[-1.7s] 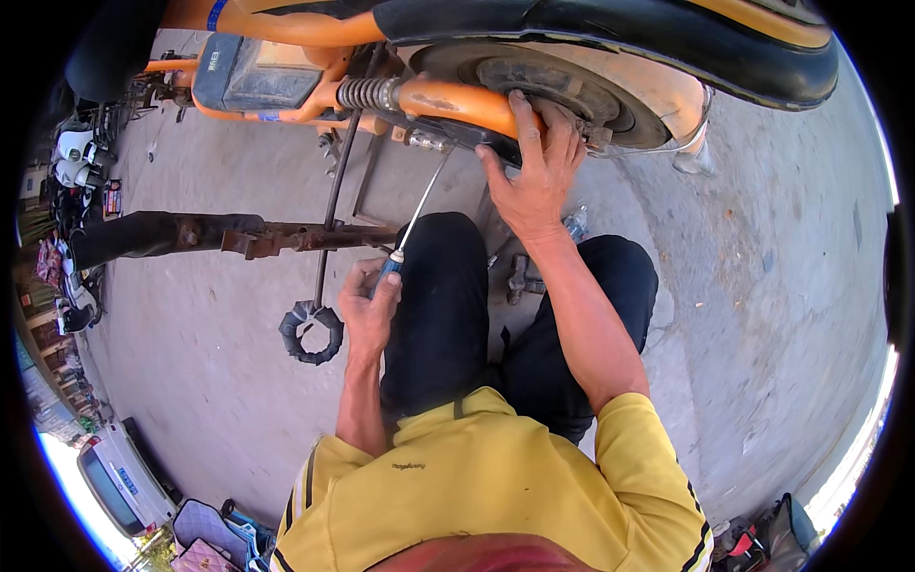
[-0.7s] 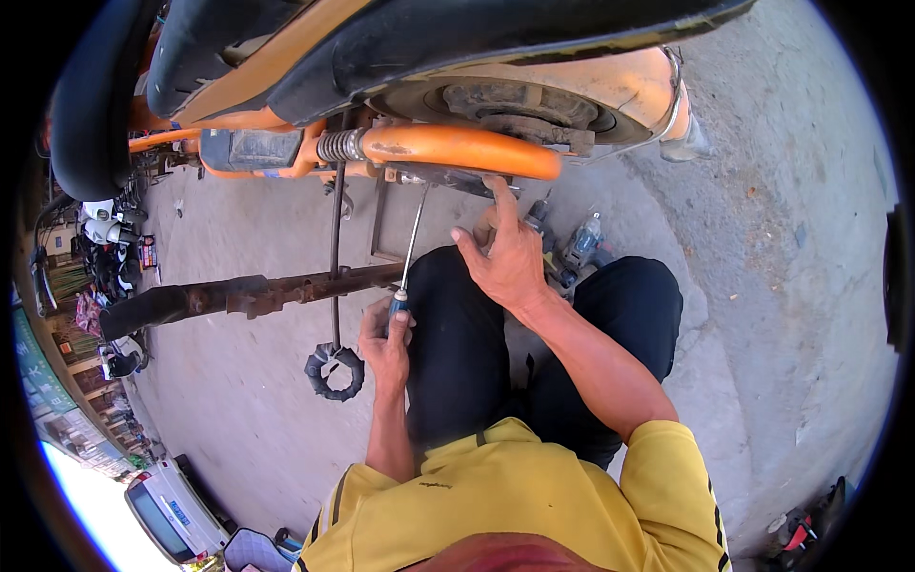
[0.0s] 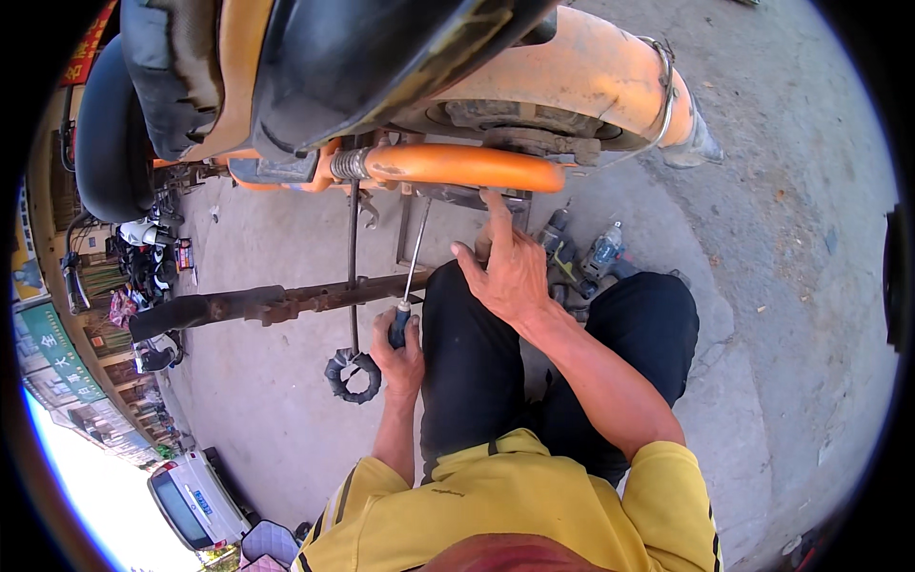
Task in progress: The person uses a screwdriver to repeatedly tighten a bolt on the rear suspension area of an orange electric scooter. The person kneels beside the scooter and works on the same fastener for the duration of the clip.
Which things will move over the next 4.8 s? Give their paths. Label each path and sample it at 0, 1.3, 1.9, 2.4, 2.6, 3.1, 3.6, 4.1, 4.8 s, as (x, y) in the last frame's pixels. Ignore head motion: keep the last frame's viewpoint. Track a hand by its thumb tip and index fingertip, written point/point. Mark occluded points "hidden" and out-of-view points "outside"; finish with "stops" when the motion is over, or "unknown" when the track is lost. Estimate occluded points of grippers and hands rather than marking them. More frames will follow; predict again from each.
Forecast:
blue-handled screwdriver: (406, 296) (412, 301) (416, 300) (417, 300) (420, 304) (416, 303) (430, 299) (496, 238) (506, 221)
left hand: (413, 319)/(396, 311) (419, 324)/(404, 323) (423, 324)/(407, 325) (426, 323)/(404, 327) (413, 323)/(424, 334) (416, 324)/(410, 330) (417, 311)/(433, 321) (412, 204)/(415, 182) (423, 168)/(429, 154)
right hand: (462, 251)/(490, 191) (418, 247)/(410, 260) (420, 242)/(418, 253) (423, 232)/(422, 246) (422, 230)/(421, 244) (423, 225)/(425, 238) (431, 216)/(432, 228) (482, 227)/(476, 232) (482, 214)/(498, 213)

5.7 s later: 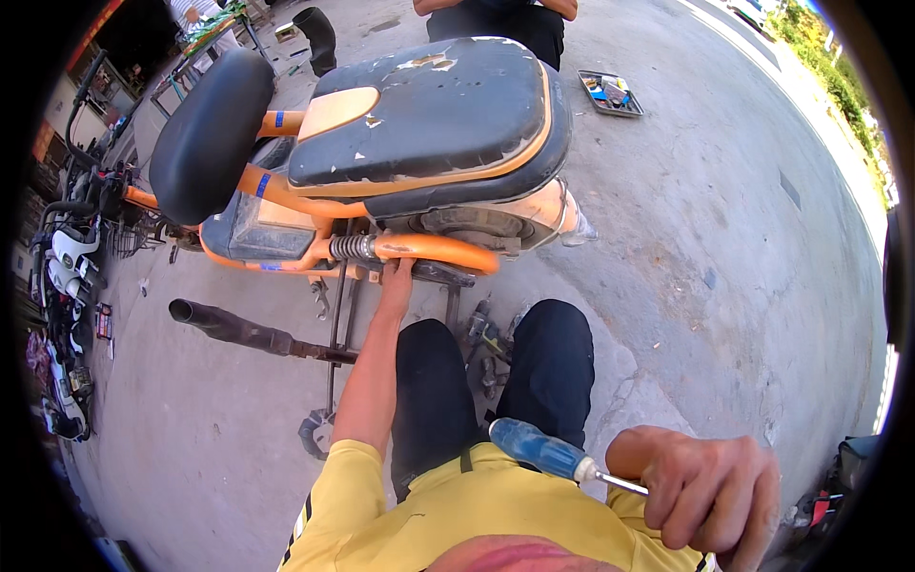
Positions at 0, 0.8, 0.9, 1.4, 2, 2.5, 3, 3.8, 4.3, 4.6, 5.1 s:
blue-handled screwdriver: (589, 470) (626, 547) (631, 552) (616, 563) (618, 546) (599, 451) (581, 367) (488, 397) (448, 364) (430, 363) (411, 360)

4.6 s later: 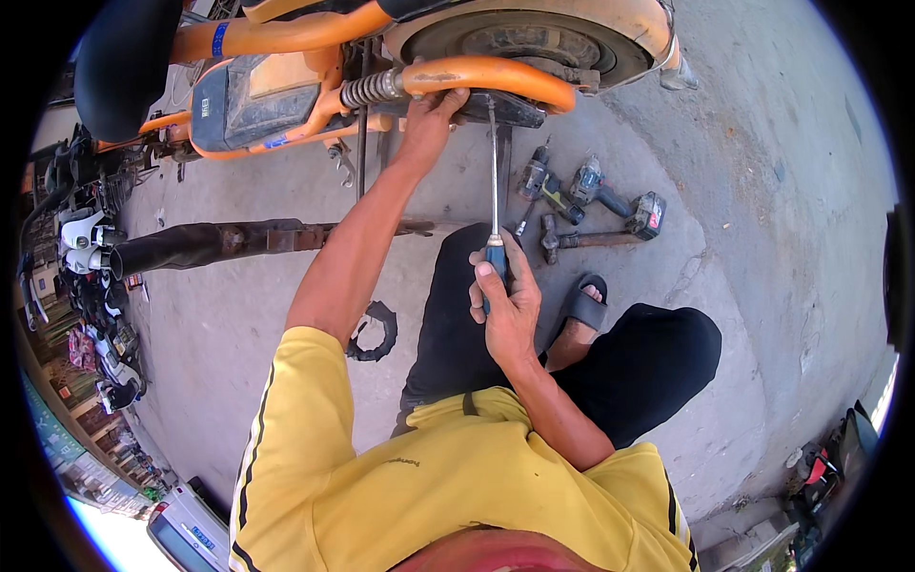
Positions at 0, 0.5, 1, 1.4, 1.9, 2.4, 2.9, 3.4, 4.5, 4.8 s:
blue-handled screwdriver: (495, 232) (466, 226) (457, 208) (457, 211) (455, 208) (456, 210) (452, 209) stops
left hand: (462, 91)/(462, 82) (459, 82)/(460, 72) (451, 78)/(453, 77) (454, 84)/(457, 78) (461, 96)/(465, 81) (463, 102)/(469, 74) (459, 102)/(462, 69) (461, 103)/(465, 73) (470, 107)/(475, 80) (459, 100)/(461, 76)
right hand: (483, 264)/(495, 233) (454, 253)/(466, 229) (443, 234)/(457, 210) (445, 232)/(459, 207) (442, 231)/(455, 208) (441, 231)/(454, 210) (439, 232)/(452, 208) (444, 236)/(451, 208) (450, 233)/(446, 215) (440, 233)/(442, 211)

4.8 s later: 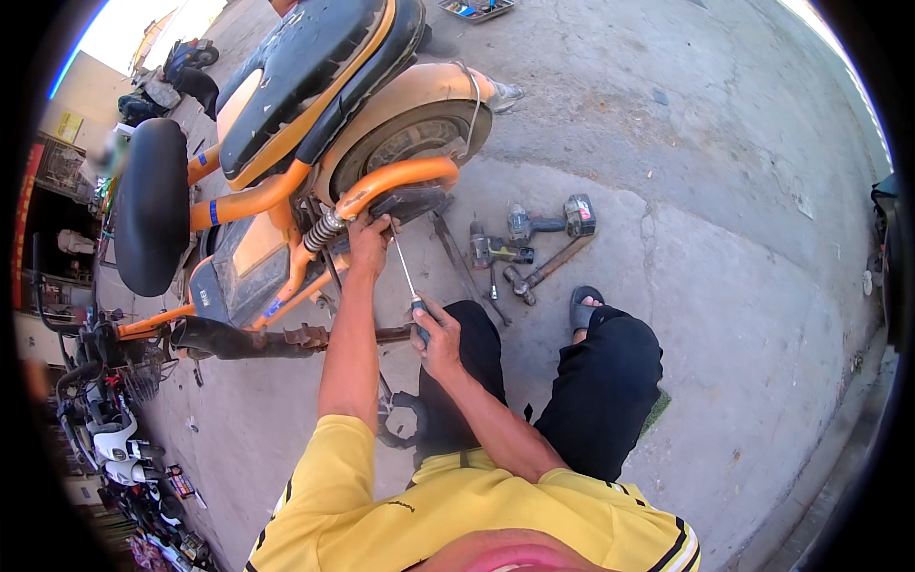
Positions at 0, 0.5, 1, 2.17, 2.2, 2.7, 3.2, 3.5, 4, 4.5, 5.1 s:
right hand: (416, 311)/(412, 298) (432, 300)/(415, 299) (418, 309)/(423, 292) (412, 312)/(413, 297) (412, 312)/(413, 297) (412, 310)/(411, 299) (410, 311)/(411, 296) (412, 309)/(413, 294) (412, 306)/(411, 293) (411, 308)/(410, 295) (408, 313)/(413, 293)

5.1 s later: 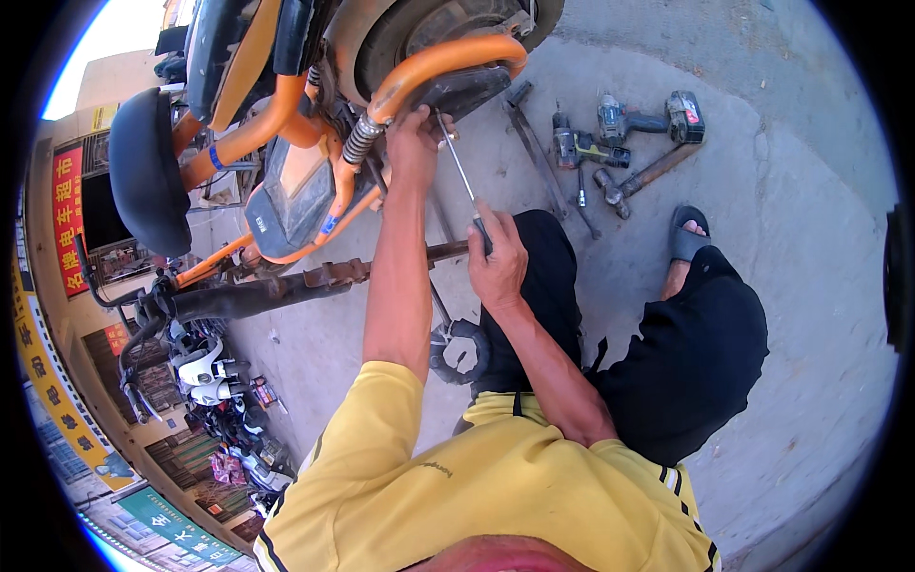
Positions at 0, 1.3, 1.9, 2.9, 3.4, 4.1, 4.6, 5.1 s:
blue-handled screwdriver: (473, 204) (478, 210) (481, 211) (491, 206) (489, 216) (484, 223) (491, 216) (484, 214)
left hand: (426, 111)/(426, 98) (438, 121)/(432, 103) (446, 115)/(441, 101) (429, 106)/(433, 101) (437, 111)/(436, 107) (508, 256)/(491, 263) (509, 231)/(487, 239) (500, 222)/(484, 237)
right hand: (475, 227)/(482, 203) (490, 227)/(476, 216) (476, 233)/(485, 212) (495, 222)/(496, 203) (482, 217)/(482, 197) (465, 165)/(459, 157) (408, 101)/(429, 90) (449, 99)/(442, 88)

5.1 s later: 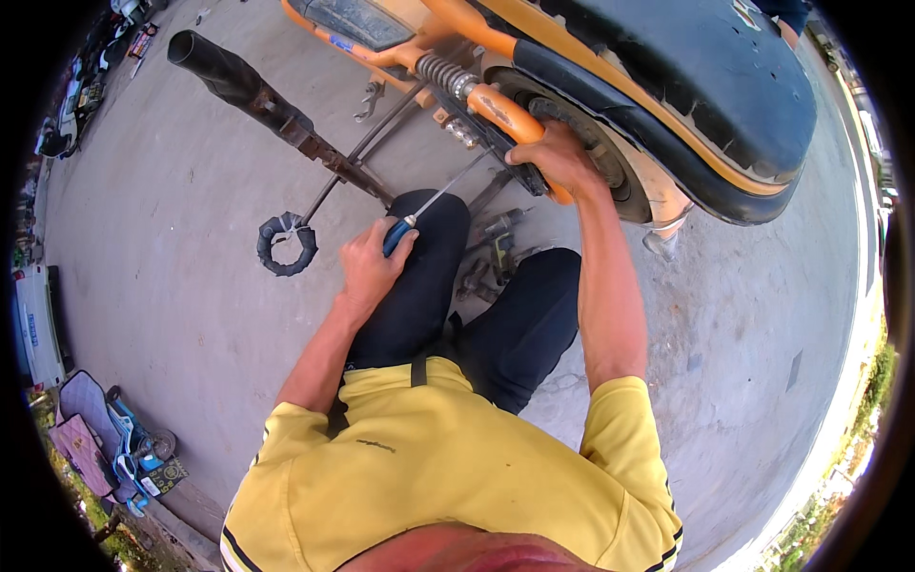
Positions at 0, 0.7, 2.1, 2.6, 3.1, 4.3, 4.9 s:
left hand: (414, 233)/(396, 225) (419, 239)/(409, 242) (411, 232)/(398, 227) (403, 227)/(394, 221) (406, 229)/(394, 223) (403, 226)/(389, 224) (402, 228)/(391, 231)
right hand: (512, 159)/(521, 138) (525, 169)/(529, 143) (517, 170)/(527, 152) (521, 168)/(527, 142) (520, 179)/(534, 174) (520, 176)/(532, 169) (520, 181)/(531, 167)

